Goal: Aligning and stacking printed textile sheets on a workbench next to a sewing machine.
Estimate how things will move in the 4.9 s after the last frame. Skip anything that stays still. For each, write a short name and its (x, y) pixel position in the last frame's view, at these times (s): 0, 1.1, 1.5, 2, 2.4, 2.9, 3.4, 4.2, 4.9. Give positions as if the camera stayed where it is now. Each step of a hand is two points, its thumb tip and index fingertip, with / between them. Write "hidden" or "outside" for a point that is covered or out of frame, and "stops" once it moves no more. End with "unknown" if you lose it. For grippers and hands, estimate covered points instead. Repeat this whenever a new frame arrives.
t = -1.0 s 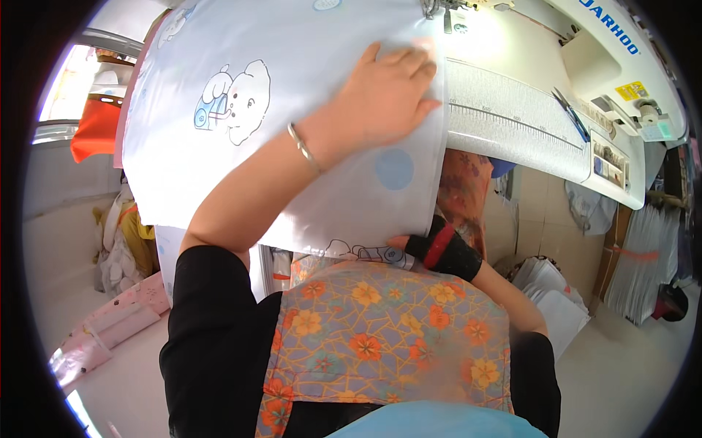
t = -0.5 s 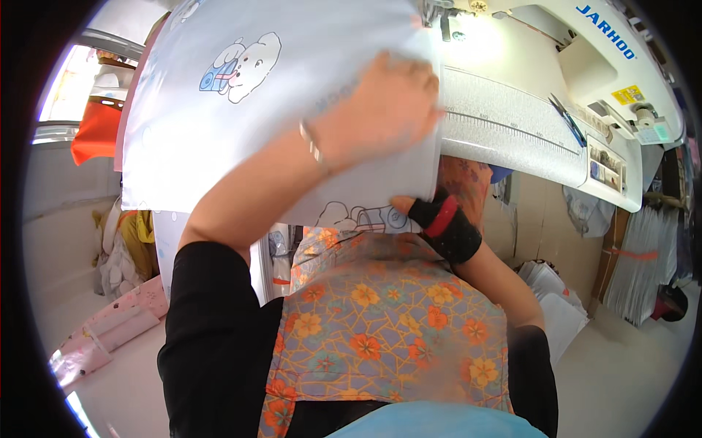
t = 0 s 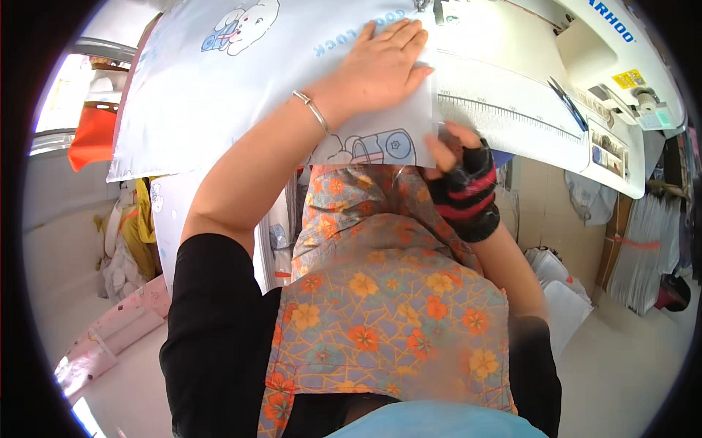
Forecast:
pale blue puppy-print textile sheet: (269, 66) (264, 33) (252, 13) (221, 14) hidden hidden hidden hidden hidden
pale blue puppy-print textile sheet: (171, 214) (171, 214) (171, 214) (171, 214) (171, 214) (215, 251) (215, 257) (215, 253) (231, 255)
left hand: (426, 70)/(424, 34) (399, 58)/(415, 43) (404, 29)/(412, 15) outside (332, 3)/outside (262, 199)/(245, 191) (251, 200)/(251, 201) (250, 197)/(252, 201) (182, 221)/(184, 217)
right hand: (438, 159)/(431, 139) (428, 79)/(415, 56) (419, 55)/(415, 31) (428, 51)/(420, 38) (428, 49)/(418, 45) (456, 42)/(440, 33) (464, 37)/(451, 28) (462, 37)/(449, 29) (457, 30)/(444, 23)

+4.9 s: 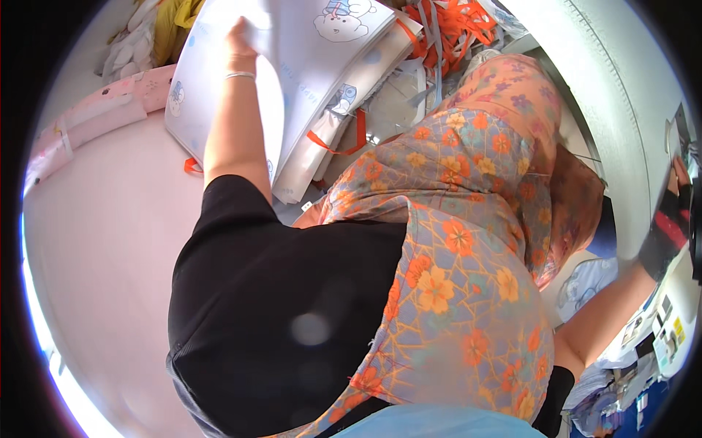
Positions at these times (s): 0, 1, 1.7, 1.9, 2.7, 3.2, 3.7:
pale blue puppy-print textile sheet: (274, 82) outside (536, 13) (522, 8) (541, 20) (616, 122) (623, 123)
right hand: (678, 179)/(677, 160) (501, 168)/(506, 138) (633, 146)/(653, 128) (625, 139)/(633, 119) (654, 121)/(643, 94) (562, 227)/(557, 191) (558, 225)/(557, 198)

